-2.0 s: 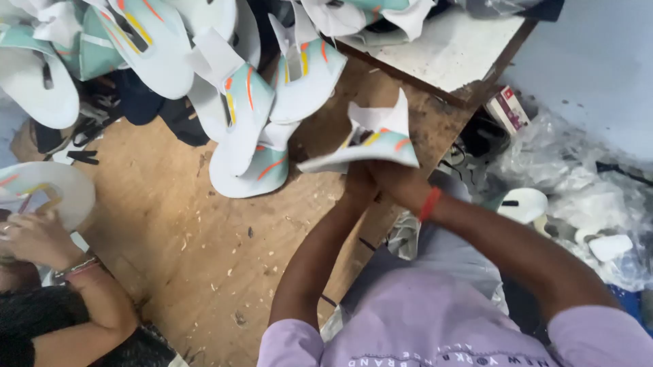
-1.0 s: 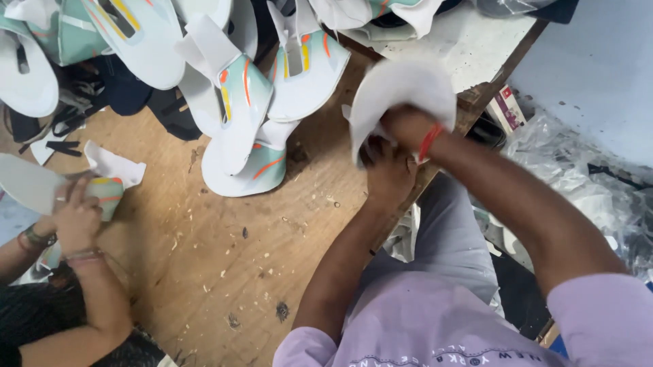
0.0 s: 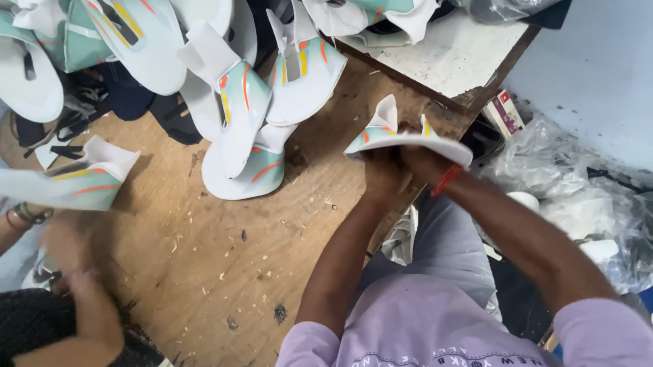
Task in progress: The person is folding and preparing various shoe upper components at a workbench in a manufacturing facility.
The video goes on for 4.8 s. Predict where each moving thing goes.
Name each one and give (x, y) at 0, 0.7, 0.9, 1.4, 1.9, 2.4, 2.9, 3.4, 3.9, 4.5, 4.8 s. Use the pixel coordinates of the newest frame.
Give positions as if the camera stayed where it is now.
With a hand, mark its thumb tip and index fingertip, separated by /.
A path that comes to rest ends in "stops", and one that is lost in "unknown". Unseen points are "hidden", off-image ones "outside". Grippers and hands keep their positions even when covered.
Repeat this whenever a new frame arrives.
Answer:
white and mint shoe upper: (406, 141) (414, 134) (418, 120) (396, 135) (392, 137) (391, 127) (408, 132) (410, 162) (408, 138) (364, 138) (352, 139)
left hand: (411, 152)/(401, 131) (411, 145)/(412, 139) (422, 145)/(423, 139) (387, 144)/(389, 127) (388, 134)/(385, 121) (390, 129)/(390, 123) (398, 133)/(399, 135) (398, 148)/(402, 130) (403, 153)/(406, 136) (375, 138)/(377, 127) (361, 148)/(365, 135)
right hand: (402, 140)/(401, 140) (401, 146)/(395, 136) (414, 162)/(408, 147) (413, 151)/(401, 134) (407, 153)/(399, 136) (407, 154)/(397, 136) (406, 159)/(405, 137) (401, 162)/(398, 140) (398, 171)/(397, 143) (376, 174)/(379, 138) (386, 151)/(379, 140)

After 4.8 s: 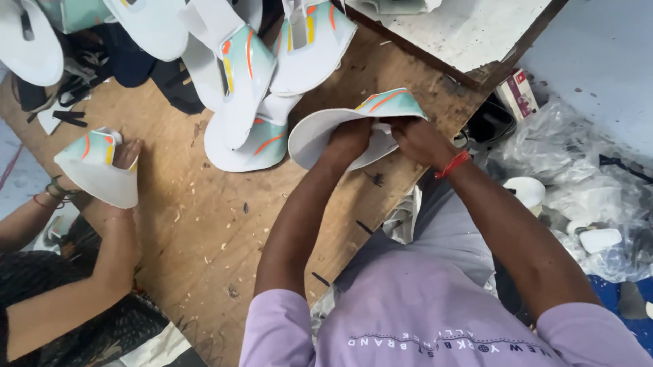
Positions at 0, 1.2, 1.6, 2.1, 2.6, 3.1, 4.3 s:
white and mint shoe upper: (359, 122) (377, 117) (373, 119) (381, 118) (372, 124) (426, 102) (422, 114)
left hand: (368, 132)/(372, 118) (388, 138)/(387, 110) (388, 147)/(381, 118) (403, 153)/(396, 128) (419, 155)/(422, 136) (402, 139)/(392, 101) (373, 118)/(381, 103)
right hand: (394, 137)/(387, 124) (415, 146)/(414, 134) (389, 171)/(390, 126) (387, 128)/(387, 113) (410, 107)/(393, 83) (403, 133)/(391, 129) (373, 133)/(383, 115)

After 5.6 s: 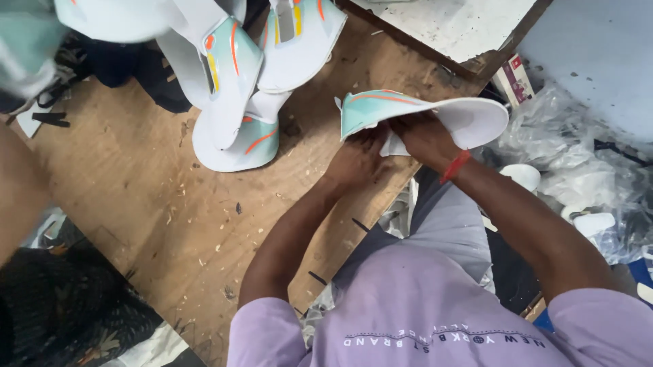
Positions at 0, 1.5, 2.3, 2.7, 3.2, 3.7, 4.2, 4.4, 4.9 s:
white and mint shoe upper: (420, 114) (588, 180) (580, 218) stops
white and mint shoe upper: (299, 41) (299, 41) (408, 167) (396, 132) (348, 128) (361, 115) (362, 109) (369, 112) (378, 121)
left hand: (391, 165)/(384, 126) (469, 139)/(481, 80) (419, 249)/(428, 220) (378, 196)/(386, 189) (373, 143)/(376, 121) (372, 111)/(376, 103) (381, 111)/(382, 106) (384, 112)/(385, 108) (380, 116)/(380, 109)
right hand: (401, 132)/(391, 113) (376, 234)/(360, 222) (452, 147)/(447, 128) (446, 138)/(433, 117) (375, 159)/(387, 164) (367, 129)/(364, 117) (390, 152)/(373, 135) (391, 155)/(373, 141) (407, 142)/(401, 128)

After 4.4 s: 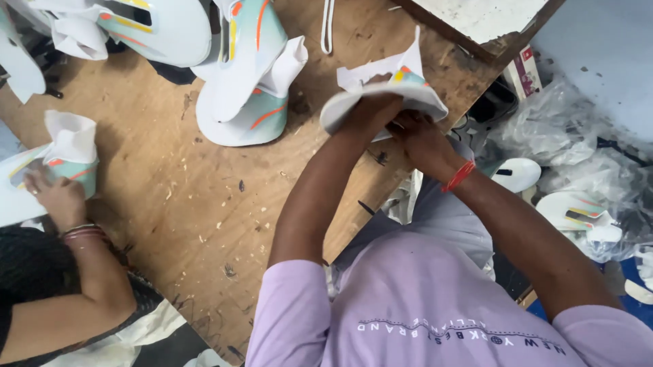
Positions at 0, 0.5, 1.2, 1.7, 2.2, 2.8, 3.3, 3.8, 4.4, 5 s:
white and mint shoe upper: (386, 97) (395, 107) (425, 69) (430, 70) (420, 55) (417, 88) (426, 110) (435, 87) (417, 75) (403, 105)
left hand: (400, 97)/(401, 93) (396, 101)/(396, 93) (403, 118)/(394, 94) (411, 119)/(401, 91) (421, 117)/(411, 98) (430, 126)/(416, 104) (433, 119)/(424, 101) (426, 106)/(424, 97) (400, 104)/(404, 96) (404, 110)/(403, 94)
right hand: (405, 144)/(387, 127) (423, 131)/(419, 115) (423, 84)/(418, 68) (417, 98)/(417, 77) (399, 81)/(389, 71) (406, 112)/(399, 102) (415, 115)/(416, 89) (418, 116)/(411, 94) (425, 129)/(420, 96) (420, 125)/(410, 103)

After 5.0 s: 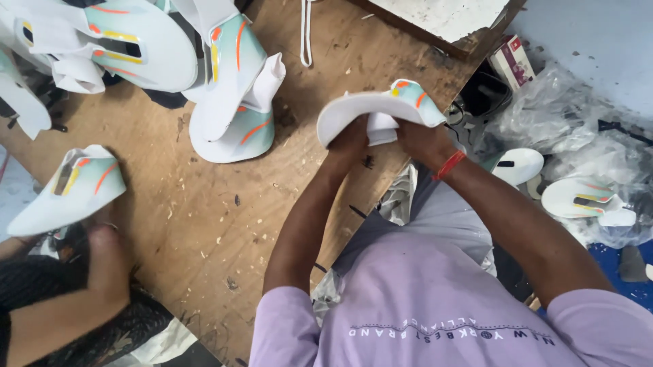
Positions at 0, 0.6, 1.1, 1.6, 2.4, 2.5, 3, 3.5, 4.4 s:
white and mint shoe upper: (380, 108) (400, 97) (397, 116) (399, 114) (384, 84) (357, 95) (359, 98) (362, 95) (352, 106)
left hand: (383, 113)/(382, 96) (392, 91)/(395, 85) (398, 103)/(414, 110) (401, 107)/(402, 98) (373, 94)/(376, 75) (363, 95)/(365, 73) (378, 103)/(371, 74) (371, 95)/(373, 82) (367, 134)/(364, 107)
right hand: (397, 126)/(386, 105) (410, 125)/(399, 98) (413, 114)/(403, 87) (424, 90)/(395, 83) (381, 135)/(383, 95) (377, 133)/(380, 94) (380, 107)/(377, 87) (387, 97)/(383, 82) (370, 152)/(369, 110)

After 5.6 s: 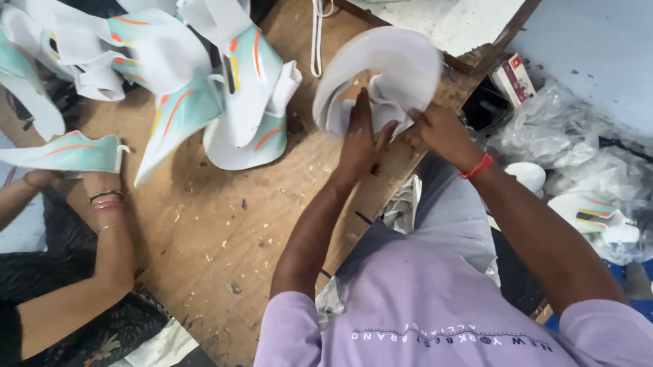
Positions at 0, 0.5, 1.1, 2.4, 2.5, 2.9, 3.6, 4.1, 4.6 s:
white and mint shoe upper: (377, 80) (421, 112) (423, 109) outside stops
white and mint shoe upper: (248, 67) (248, 67) (248, 67) (229, 54) (207, 31) (345, 110) (361, 109) (348, 76) (384, 84)
left hand: (392, 122)/(358, 90) (404, 153)/(386, 107) (407, 169)/(403, 129) (241, 65)/(225, 71) (204, 36)/(208, 54) (353, 82)/(345, 93) (375, 136)/(373, 121) (372, 134)/(368, 102) (383, 123)/(375, 95)
right hand: (413, 119)/(408, 121) (406, 124)/(393, 105) (457, 99)/(467, 76) (478, 139)/(475, 162) (489, 154)/(483, 171) (422, 139)/(440, 81) (398, 117)/(406, 110) (384, 99)/(373, 85) (398, 108)/(390, 87)

